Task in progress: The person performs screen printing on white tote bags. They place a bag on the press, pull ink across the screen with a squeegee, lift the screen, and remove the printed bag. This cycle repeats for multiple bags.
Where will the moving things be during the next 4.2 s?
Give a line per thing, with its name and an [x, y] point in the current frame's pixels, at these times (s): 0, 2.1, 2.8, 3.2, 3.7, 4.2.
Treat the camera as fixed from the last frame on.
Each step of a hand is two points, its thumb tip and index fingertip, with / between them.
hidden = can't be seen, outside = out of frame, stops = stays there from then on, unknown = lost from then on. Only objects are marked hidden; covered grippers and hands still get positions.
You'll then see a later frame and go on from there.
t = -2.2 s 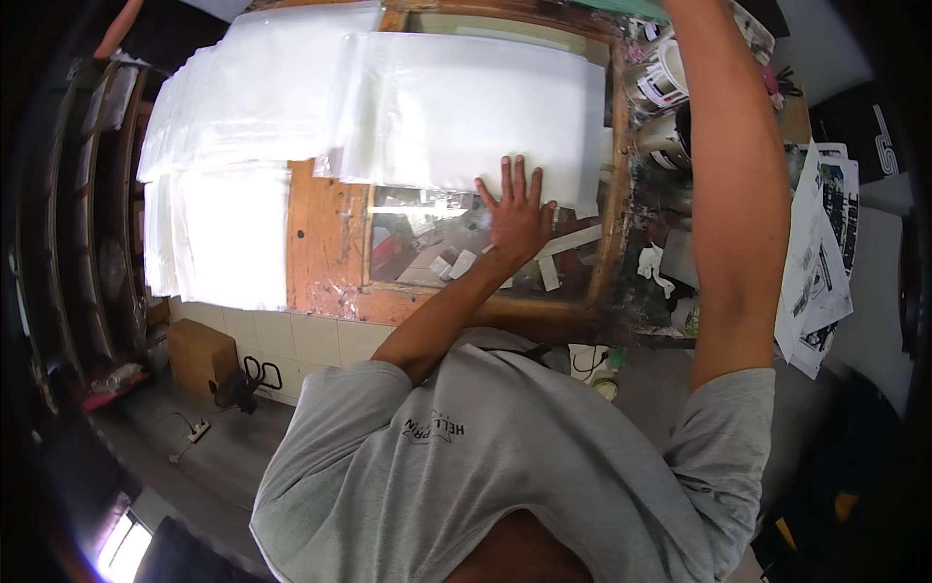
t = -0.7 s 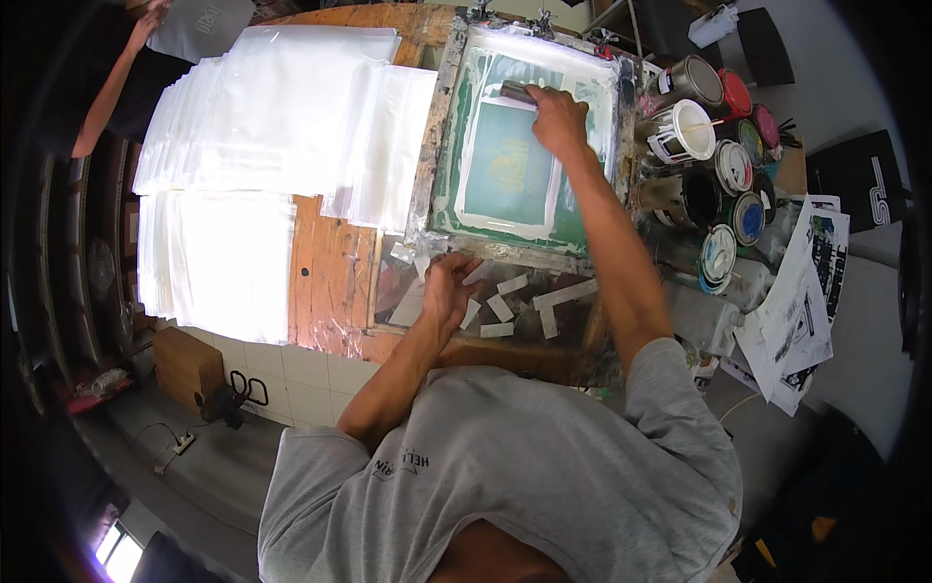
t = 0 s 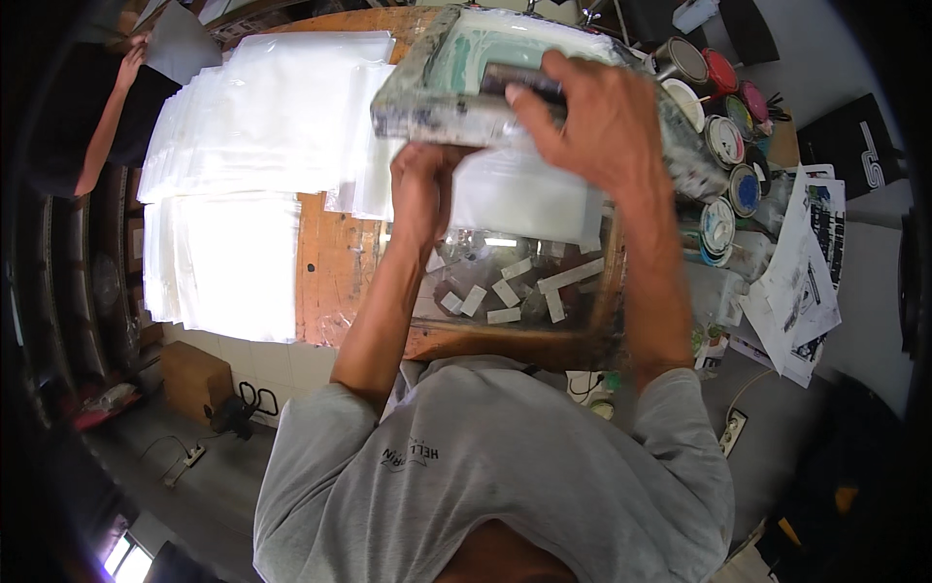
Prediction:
green mesh printing screen frame: [527, 90] hidden [533, 139] [522, 136] stops
small dark squeegee: [521, 82] hidden [500, 189] [497, 209] [512, 88] [498, 192]
white translucent bag: hidden [487, 156] [398, 145] stops
left hand: [446, 150]/[460, 132] [552, 238]/[536, 202] [464, 225]/[472, 215] [466, 244]/[469, 243] [467, 248]/[467, 246] [468, 235]/[464, 222]

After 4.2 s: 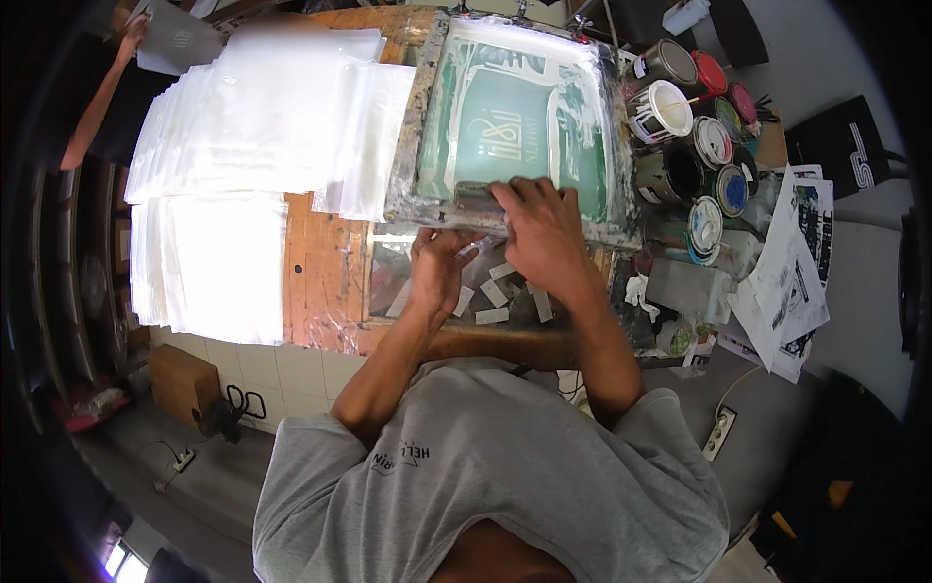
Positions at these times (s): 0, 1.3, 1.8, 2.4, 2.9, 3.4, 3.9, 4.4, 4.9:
green mesh printing screen frame: [515, 128] [586, 51] outside [504, 22] [533, 47] [513, 138] [511, 133] [512, 132] [540, 76]
small dark squeegee: [489, 191] hidden hidden hidden hidden [483, 203] [493, 101] [493, 192] [543, 46]
white translucent bag: hidden [467, 149] [475, 155] [475, 156] [485, 151] [389, 143] stops
left hand: [458, 234]/[454, 221] [541, 212]/[531, 204] [557, 227]/[559, 199] [544, 236]/[537, 204] [530, 239]/[517, 204] [449, 235]/[452, 234] [450, 246]/[454, 246] [456, 243]/[452, 238] [411, 122]/[404, 109]
right hand: [507, 223]/[502, 192] outside/[593, 5] outside outside [491, 2]/[545, 36] [498, 232]/[484, 206] [513, 121]/[491, 100] [515, 214]/[497, 185] [502, 48]/[566, 68]

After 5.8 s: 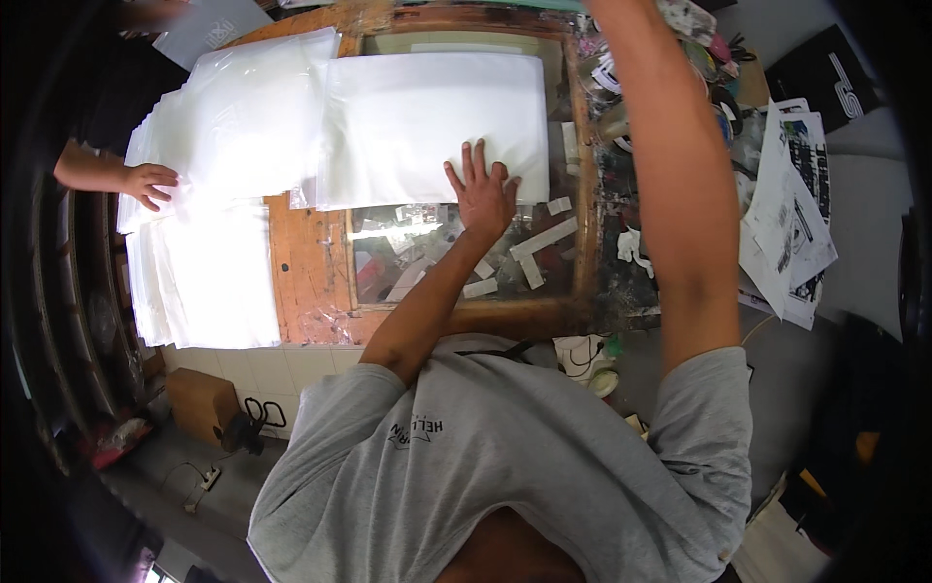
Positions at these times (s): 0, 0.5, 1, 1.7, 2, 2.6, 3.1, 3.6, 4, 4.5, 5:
green mesh printing screen frame: [539, 4] outside [431, 36] [484, 91] [479, 102] [477, 99] [473, 94] [465, 10] outside outside outside
small dark squeegee: hidden hidden hidden [458, 131] [458, 175] [459, 67] [458, 168] outside hidden hidden hidden
white translucent bag: [434, 128] [445, 127] [448, 133] [349, 125] [349, 125] [349, 125] [349, 125] [446, 134] [305, 102] [197, 26] [197, 26]
white translucent bag: hidden hidden hidden hidden hidden hidden hidden hidden [471, 98] [443, 129] [460, 123]
left hand: [519, 179]/[499, 171] [536, 189]/[533, 160] [520, 207]/[507, 174] [434, 192]/[437, 169] [431, 211]/[436, 208] [436, 224]/[435, 222] [433, 211]/[428, 210] [368, 121]/[356, 119] [253, 110]/[234, 109] [518, 164]/[508, 162] [547, 189]/[544, 160]
right hand: outside outside outside [453, 140]/[466, 114] [474, 201]/[458, 177] [481, 79]/[458, 64] [484, 190]/[462, 162] outside outside outside outside

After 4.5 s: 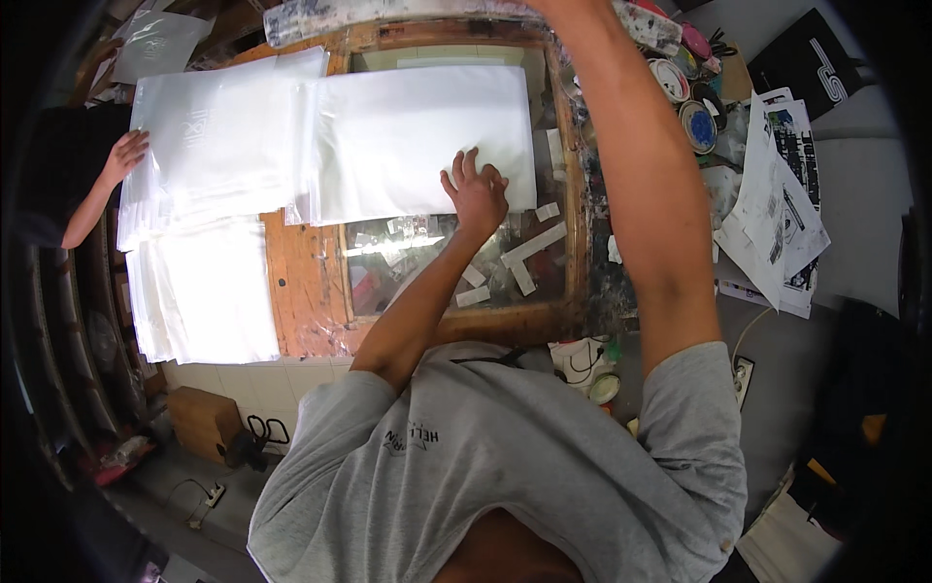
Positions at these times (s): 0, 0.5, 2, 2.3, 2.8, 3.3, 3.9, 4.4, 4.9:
green mesh printing screen frame: [437, 9] outside [461, 117] [456, 113] [453, 113] [445, 74] [414, 0] [409, 16] [291, 2]
small dark squeegee: hidden hidden [449, 203] [437, 120] [434, 131] [428, 86] hidden hidden hidden
white translucent bag: [422, 143] [440, 136] [340, 149] [340, 149] [340, 149] [340, 149] [380, 135] [229, 140] [229, 140]
left hand: [501, 172]/[491, 171] [532, 195]/[527, 166] [424, 227]/[428, 226] [429, 234]/[429, 233] [430, 234]/[423, 234] [396, 160]/[408, 138] [274, 146]/[263, 142] [506, 181]/[496, 178] [534, 193]/[530, 164]
right hand: outside outside [471, 221]/[445, 199] [453, 131]/[435, 120] [458, 145]/[433, 129] [417, 97]/[451, 75] outside outside outside

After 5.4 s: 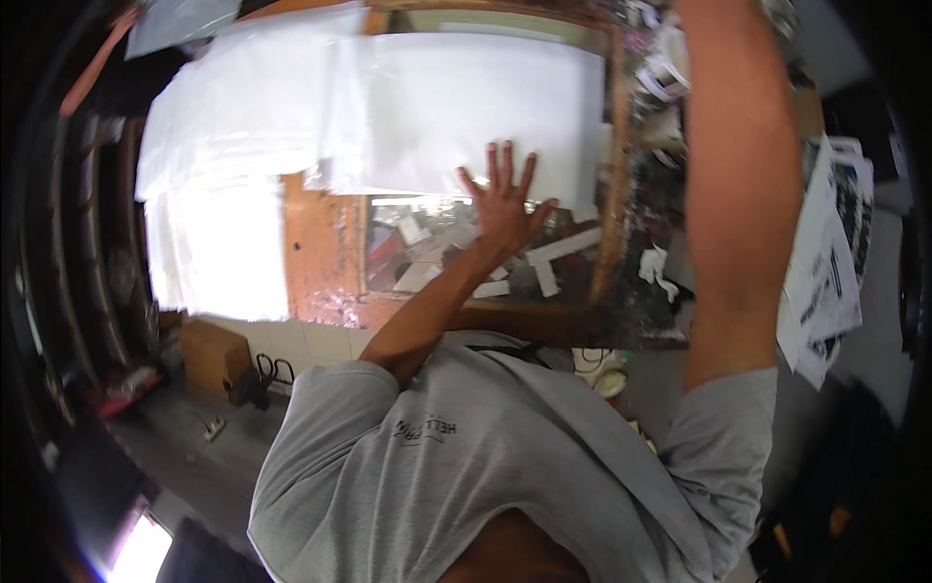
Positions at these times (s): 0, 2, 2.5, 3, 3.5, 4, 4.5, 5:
green mesh printing screen frame: hidden hidden hidden outside [499, 94] [508, 94] [510, 92] [495, 81]
small dark squeegee: hidden hidden hidden hidden [472, 140] [476, 163] [495, 47] [474, 138]
white translucent bag: [478, 117] [479, 118] [478, 118] [470, 116] [358, 116] stops
left hand: [556, 202]/[534, 154] [551, 202]/[536, 163] [550, 200]/[535, 161] [555, 204]/[537, 166] [441, 193]/[450, 176] [454, 211]/[457, 212] [455, 217]/[454, 215] [436, 190]/[439, 164]

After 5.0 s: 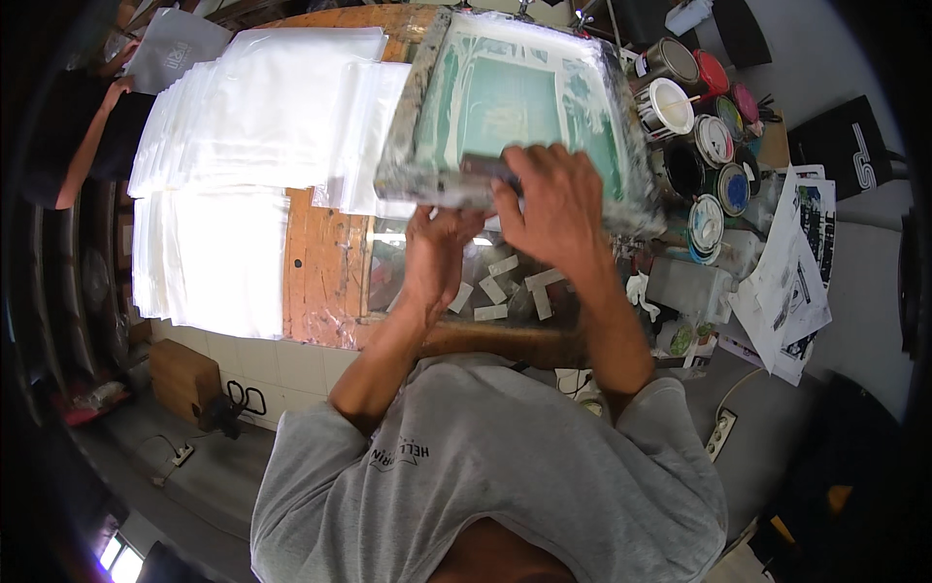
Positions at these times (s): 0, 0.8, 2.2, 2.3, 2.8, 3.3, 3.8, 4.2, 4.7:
green mesh printing screen frame: [518, 120] [642, 54] hidden hidden [625, 60] [516, 130] [509, 126] [510, 126] [529, 97]
small dark squeegee: [498, 168] hidden hidden hidden hidden [486, 195] [487, 136] [487, 120] [506, 113]
white translucent bag: [376, 138] [315, 105] outside outside hidden hidden hidden hidden hidden
white translucent bag: hidden [497, 145] [491, 152] [490, 153] [475, 152] [388, 140] stops
left hand: [458, 214]/[459, 191] [325, 104]/[309, 97] [540, 228]/[536, 195] [541, 230]/[537, 197] [541, 236]/[534, 206] [454, 226]/[462, 225] [456, 243]/[456, 243] [457, 247]/[453, 242] [451, 177]/[465, 149]
right hand: [504, 186]/[514, 162] outside unknown

